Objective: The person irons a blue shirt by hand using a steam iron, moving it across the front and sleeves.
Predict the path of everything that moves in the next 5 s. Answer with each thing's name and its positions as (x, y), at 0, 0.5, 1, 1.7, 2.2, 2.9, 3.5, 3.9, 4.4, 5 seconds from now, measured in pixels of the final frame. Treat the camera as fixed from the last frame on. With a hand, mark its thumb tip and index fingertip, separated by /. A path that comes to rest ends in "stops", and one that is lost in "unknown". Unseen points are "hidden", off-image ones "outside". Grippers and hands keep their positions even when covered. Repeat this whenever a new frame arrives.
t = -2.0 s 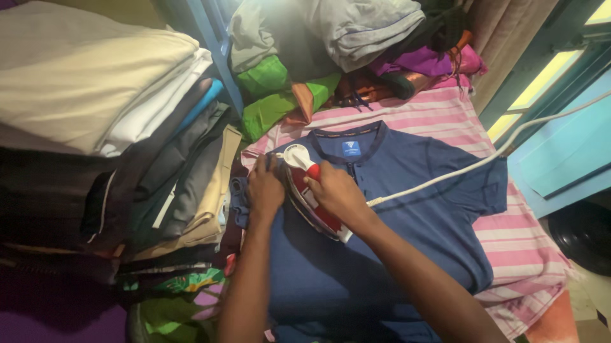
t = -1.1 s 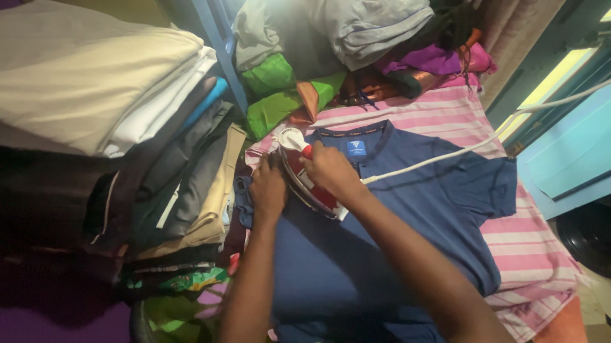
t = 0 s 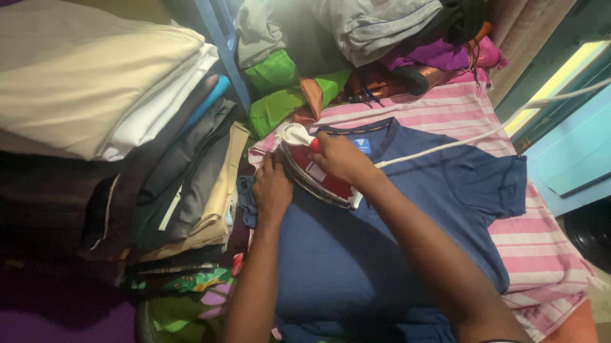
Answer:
red and white steam iron: (318, 170) (314, 168) (317, 170) (327, 187) (329, 191) (329, 195) (333, 212) (334, 221) (330, 232) (323, 238)
left hand: (285, 179)/(276, 155) (284, 179)/(275, 150) (278, 172)/(276, 152) (289, 153)/(278, 153) (291, 147)/(270, 137) (292, 146)/(270, 136) (293, 148)/(272, 136) (293, 147)/(275, 143) stops
right hand: (311, 156)/(322, 146) (307, 153)/(317, 149) (313, 158)/(324, 149) (324, 176)/(335, 164) (327, 184)/(335, 170) (317, 183)/(333, 172) (328, 205)/(336, 194) (333, 220)/(329, 207) (319, 240)/(321, 217) (314, 246)/(311, 226)

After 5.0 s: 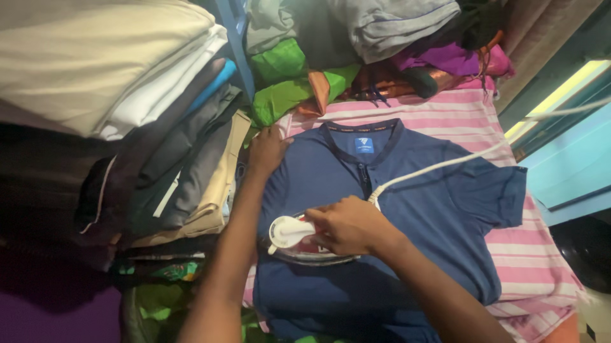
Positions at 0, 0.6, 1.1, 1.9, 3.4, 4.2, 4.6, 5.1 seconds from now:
red and white steam iron: (321, 235) (309, 245) (308, 253) (309, 268) (340, 283) (369, 279) (385, 272) (400, 280)
left hand: (292, 140)/(277, 132) (292, 142)/(278, 133) (294, 143)/(278, 135) (295, 142)/(278, 135) (312, 156)/(311, 153) (339, 195)/(335, 160) stops
right hand: (311, 242)/(309, 222) (301, 260)/(303, 236) (292, 276)/(304, 247) (299, 293)/(298, 264) (334, 297)/(346, 279) (368, 287)/(374, 279) (389, 276)/(389, 260) (393, 294)/(395, 293)

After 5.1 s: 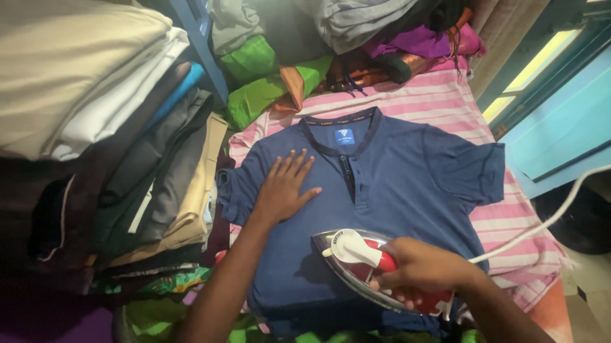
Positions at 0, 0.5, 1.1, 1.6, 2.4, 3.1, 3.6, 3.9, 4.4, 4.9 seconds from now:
red and white steam iron: (384, 272) (386, 268) (394, 258) (394, 254) (386, 227) (384, 208) (382, 196) (382, 190) (381, 181) (378, 168)
left hand: (319, 190)/(311, 156) (316, 200)/(350, 181) (325, 198)/(350, 181) (357, 172)/(352, 173) (351, 174)/(346, 174) (344, 174)/(345, 174) stops
right hand: (377, 287)/(380, 286) (380, 266)/(387, 276) (388, 246)/(397, 261) (386, 243)/(394, 256) (380, 210)/(387, 221) (377, 190)/(387, 203) (375, 180)/(383, 191) (375, 174)/(383, 184) (375, 164)/(382, 174) (375, 150)/(381, 163)

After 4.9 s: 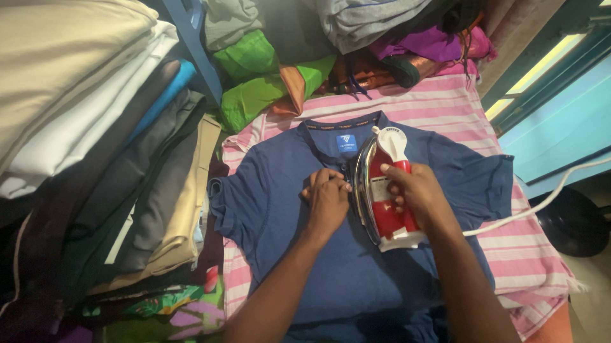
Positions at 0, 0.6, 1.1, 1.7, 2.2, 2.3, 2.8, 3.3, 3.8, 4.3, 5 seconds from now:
red and white steam iron: (389, 188) (386, 173) (385, 160) (388, 145) (388, 140) (388, 138) (401, 144) (409, 152) (413, 175) (408, 172) (400, 153)
left hand: (346, 189)/(349, 187) (349, 188)/(348, 185) (346, 186)/(347, 185) (349, 190)/(348, 188) (356, 194)/(351, 175) (355, 193)/(351, 174) (357, 198)/(352, 169) (358, 200)/(353, 167) (358, 201)/(353, 168) (348, 185)/(341, 167) (331, 177)/(326, 159)
right hand: (386, 167)/(393, 182) (384, 148)/(390, 160) (384, 134)/(387, 146) (390, 116)/(387, 121) (391, 108)/(389, 113) (391, 110)/(388, 113) (401, 119)/(400, 126) (414, 134)/(415, 144) (412, 159)/(418, 170) (400, 147)/(411, 164) (393, 130)/(402, 144)

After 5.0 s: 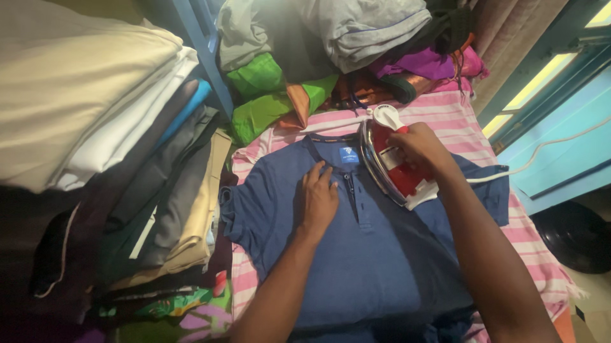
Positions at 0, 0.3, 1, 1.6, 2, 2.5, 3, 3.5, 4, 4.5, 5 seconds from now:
red and white steam iron: (397, 160) (393, 160) (391, 161) (386, 160) (380, 157) (386, 157) (394, 162) (396, 156) (397, 157) (398, 193) (366, 209)
left hand: (335, 184)/(330, 167) (334, 184)/(329, 166) (338, 187)/(332, 167) (339, 187)/(332, 166) (338, 186)/(331, 165) (338, 188)/(331, 166) (337, 188)/(331, 167) (338, 189)/(330, 168) (337, 186)/(331, 165) (326, 181)/(333, 162) (300, 169)/(297, 162)
right hand: (390, 140)/(399, 152) (386, 138)/(401, 129) (392, 141)/(401, 137) (378, 138)/(395, 135) (374, 133)/(391, 127) (380, 135)/(393, 126) (397, 137)/(409, 133) (395, 126)/(411, 126) (399, 137)/(414, 135) (402, 182)/(409, 174) (362, 190)/(374, 186)

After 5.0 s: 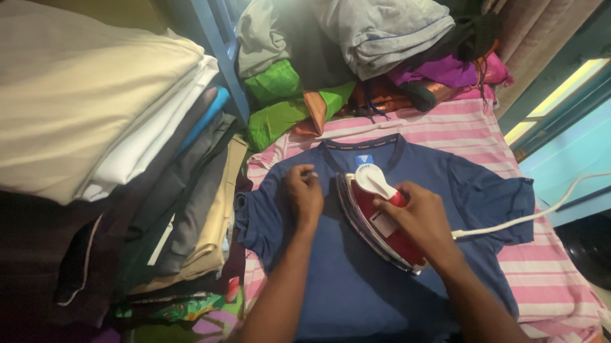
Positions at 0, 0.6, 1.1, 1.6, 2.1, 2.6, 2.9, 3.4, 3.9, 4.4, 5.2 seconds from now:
red and white steam iron: (382, 221) (365, 199) (354, 186) (349, 183) (344, 180) (343, 171) (345, 170) (350, 170) (352, 169) (386, 165) (522, 253)
left hand: (313, 177)/(310, 170) (326, 182)/(307, 162) (319, 187)/(306, 163) (318, 184)/(305, 160) (323, 191)/(305, 162) (320, 185)/(304, 162) stops
right hand: (378, 201)/(390, 197) (361, 174)/(372, 172) (347, 158)/(360, 153) (343, 156)/(359, 156) (339, 154)/(354, 151) (334, 145)/(349, 146) (336, 143)/(350, 142) (338, 146)/(349, 142) (342, 147)/(354, 143) (404, 157)/(405, 150) (521, 272)/(535, 268)

